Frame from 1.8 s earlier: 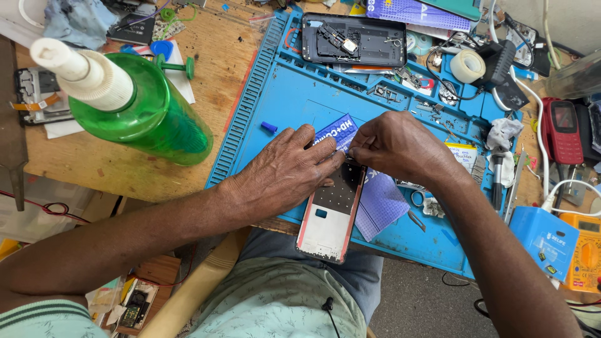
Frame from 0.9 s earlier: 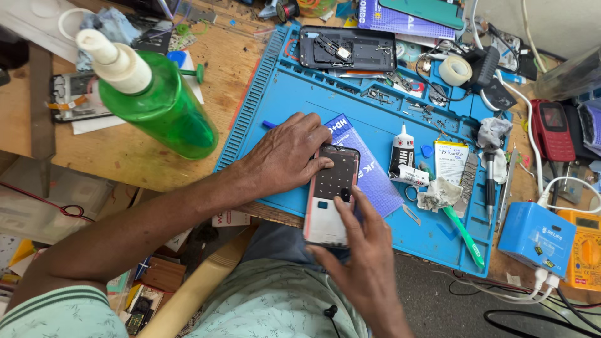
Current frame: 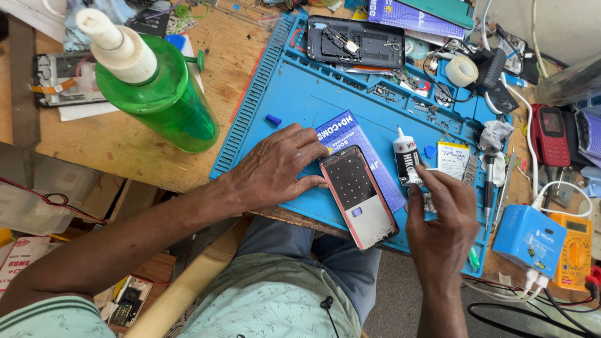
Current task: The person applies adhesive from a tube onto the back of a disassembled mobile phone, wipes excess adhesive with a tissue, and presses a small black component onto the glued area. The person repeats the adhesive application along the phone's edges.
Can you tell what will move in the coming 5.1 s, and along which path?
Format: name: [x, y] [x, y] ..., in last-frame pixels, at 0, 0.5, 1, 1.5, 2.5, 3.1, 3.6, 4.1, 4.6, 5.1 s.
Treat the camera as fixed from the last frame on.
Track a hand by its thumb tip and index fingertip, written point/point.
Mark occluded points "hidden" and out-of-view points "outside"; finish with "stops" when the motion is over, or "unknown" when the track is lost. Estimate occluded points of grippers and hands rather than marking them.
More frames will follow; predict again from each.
red-edged phone frame: [359, 197] [360, 195] [359, 194] [372, 186] [364, 169] [362, 169] [353, 161] [358, 162] stops
flat purple HD+ Combo box: [362, 161] [362, 161] [362, 161] [360, 160] [363, 163] [374, 165] [374, 167] [367, 171] [358, 172] [358, 162]
black and white glue tube: [408, 160] [408, 160] [408, 160] [408, 160] [408, 160] [408, 160] [408, 160] [444, 157] [495, 254] [456, 272]
left hand: [324, 189]/[323, 153] [323, 187]/[336, 150] [317, 175]/[331, 133] [336, 154]/[343, 127] [347, 143]/[346, 133] [313, 119]/[344, 119] [298, 116]/[342, 112] [310, 104]/[354, 104] [354, 103]/[359, 108] [458, 308]/[513, 289]
right hand: [414, 187]/[420, 167] [373, 209]/[387, 187] [382, 242]/[415, 208] [361, 229]/[411, 196] [420, 191]/[441, 169] [442, 206]/[456, 195] [428, 195]/[451, 172] [461, 201]/[461, 182] [503, 280]/[514, 269] [491, 275]/[498, 256]

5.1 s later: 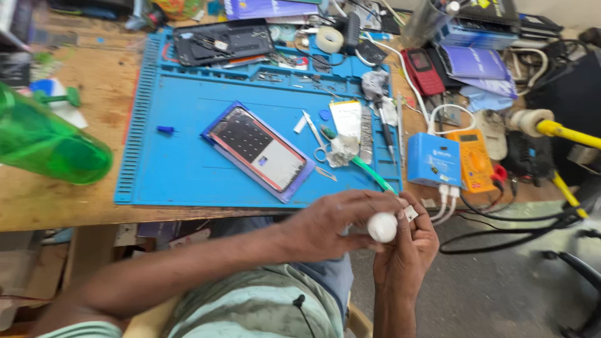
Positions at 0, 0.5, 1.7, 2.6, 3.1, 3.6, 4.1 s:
black and white glue tube: [387, 223] [383, 220] [376, 229] [334, 266] [326, 262] [333, 229] [315, 229]
crumpled white tissue: [343, 150] [343, 150] [326, 216] [255, 266] [245, 257] [255, 196] [262, 209]
left hand: [373, 246]/[400, 208] [366, 235]/[395, 198] [319, 210]/[321, 205] [241, 274]/[241, 258] [226, 266]/[230, 248] [239, 200]/[244, 189] [260, 215]/[256, 206]
right hand: [403, 211]/[407, 193] [393, 227]/[395, 202] [372, 240]/[387, 231] [348, 254]/[334, 266] [340, 252]/[325, 261] [335, 239]/[342, 235] [307, 240]/[322, 234]

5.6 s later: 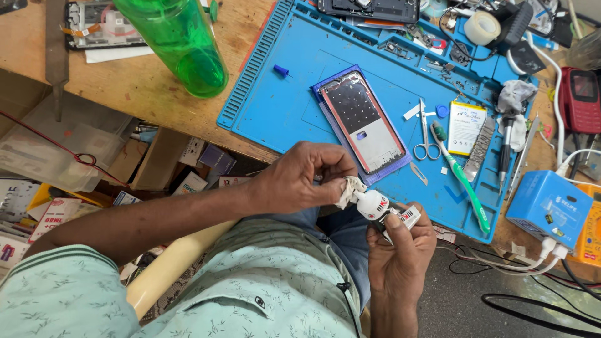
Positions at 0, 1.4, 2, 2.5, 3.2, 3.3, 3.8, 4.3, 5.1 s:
red-edged phone frame: [362, 124] [362, 124] [370, 131] [359, 130] [350, 120] stops
black and white glue tube: [383, 211] [432, 194] [409, 184] [412, 178] [357, 130] [357, 130] [351, 132] stops
crumpled white tissue: [350, 191] [227, 9] stops
left hand: [343, 194]/[345, 189] [278, 11]/[274, 5] [335, 85]/[338, 63] [289, 73]/[350, 73] [277, 83]/[340, 79] [277, 83]/[339, 79] [280, 84]/[340, 80] stops
right hand: [394, 216]/[402, 216] [440, 203]/[449, 201] [420, 194]/[428, 188] [425, 186]/[431, 179] [357, 141]/[376, 123] [354, 143]/[372, 123] [350, 145]/[367, 127] [347, 146]/[365, 129] [346, 147]/[362, 129]

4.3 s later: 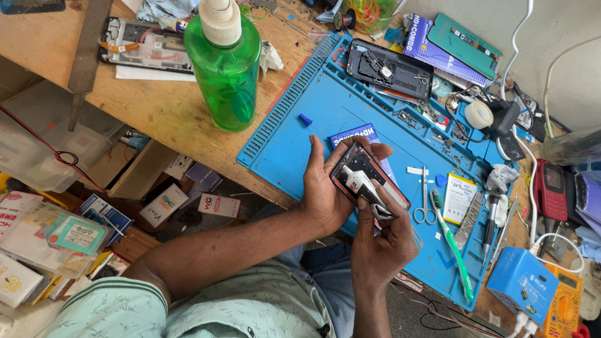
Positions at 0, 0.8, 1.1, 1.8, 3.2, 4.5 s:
right hand: [363, 200]/[381, 189] [361, 201]/[379, 188] [361, 201]/[380, 190] [360, 202]/[377, 191] [359, 203]/[374, 192] [357, 208]/[373, 200]

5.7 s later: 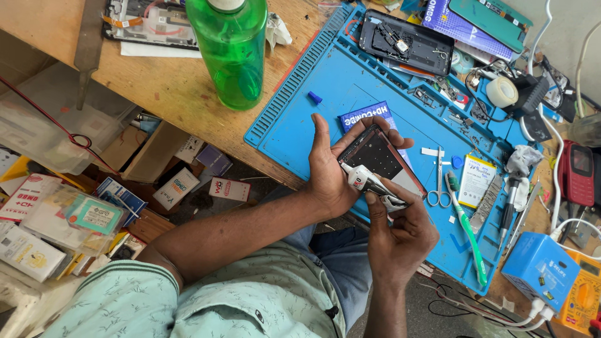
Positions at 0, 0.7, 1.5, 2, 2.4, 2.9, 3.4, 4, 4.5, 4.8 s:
black and white glue tube: [372, 186] [372, 187] [374, 191] [378, 195] [381, 199] [384, 202] [389, 208] [392, 214] [396, 218] [398, 221]
right hand: [371, 195]/[386, 183] [371, 196]/[386, 183] [373, 199]/[389, 187] [376, 205]/[391, 191] [379, 209]/[394, 195] [381, 212]/[398, 197] [387, 217]/[402, 203] [390, 223]/[405, 210] [395, 227]/[409, 215] [396, 229]/[411, 218]

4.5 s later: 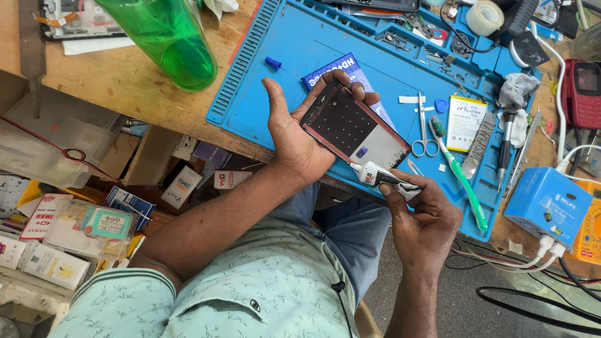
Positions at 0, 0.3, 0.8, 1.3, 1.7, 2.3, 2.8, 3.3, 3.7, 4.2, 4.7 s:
black and white glue tube: [383, 178] [386, 181] [390, 185] [394, 188] [398, 190] [375, 163] [366, 160] [376, 166] [387, 173] [368, 163] [366, 165]
right hand: [383, 187]/[397, 172] [385, 190]/[400, 175] [390, 194]/[404, 180] [392, 197]/[406, 184] [398, 197]/[413, 185] [375, 170]/[393, 156] [365, 170]/[380, 155] [377, 176]/[393, 162] [387, 181]/[403, 168] [366, 174]/[381, 160] [367, 176]/[381, 162]

